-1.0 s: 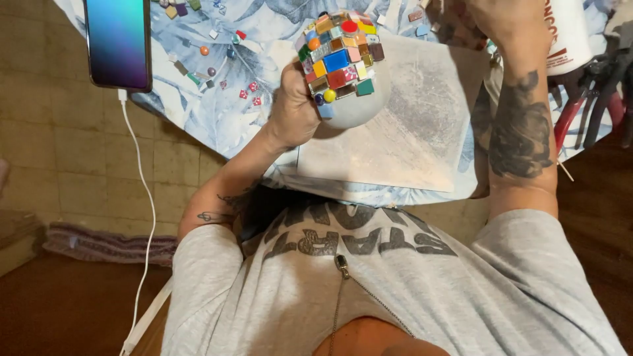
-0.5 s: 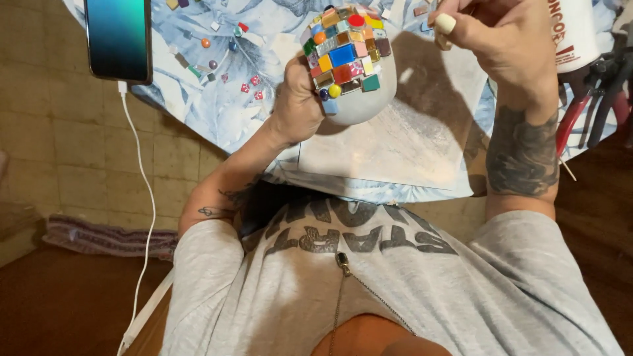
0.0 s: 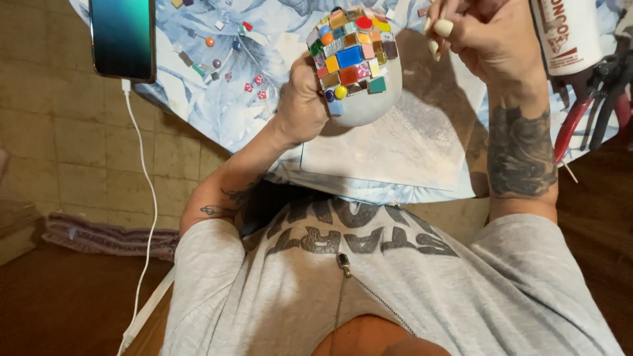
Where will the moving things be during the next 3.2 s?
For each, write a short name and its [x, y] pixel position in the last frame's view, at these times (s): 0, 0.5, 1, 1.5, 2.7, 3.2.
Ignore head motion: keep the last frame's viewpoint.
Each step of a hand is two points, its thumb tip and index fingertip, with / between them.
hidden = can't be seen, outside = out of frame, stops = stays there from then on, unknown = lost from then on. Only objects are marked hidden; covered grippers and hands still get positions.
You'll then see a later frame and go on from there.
small amber mosaic tile: hidden [447, 17] [401, 63] [378, 67] stops
right hand: [436, 25]/[444, 39] [455, 20]/[452, 14] [415, 57]/[420, 54] [396, 64]/[394, 59] [393, 75]/[396, 65] [411, 79]/[400, 69]

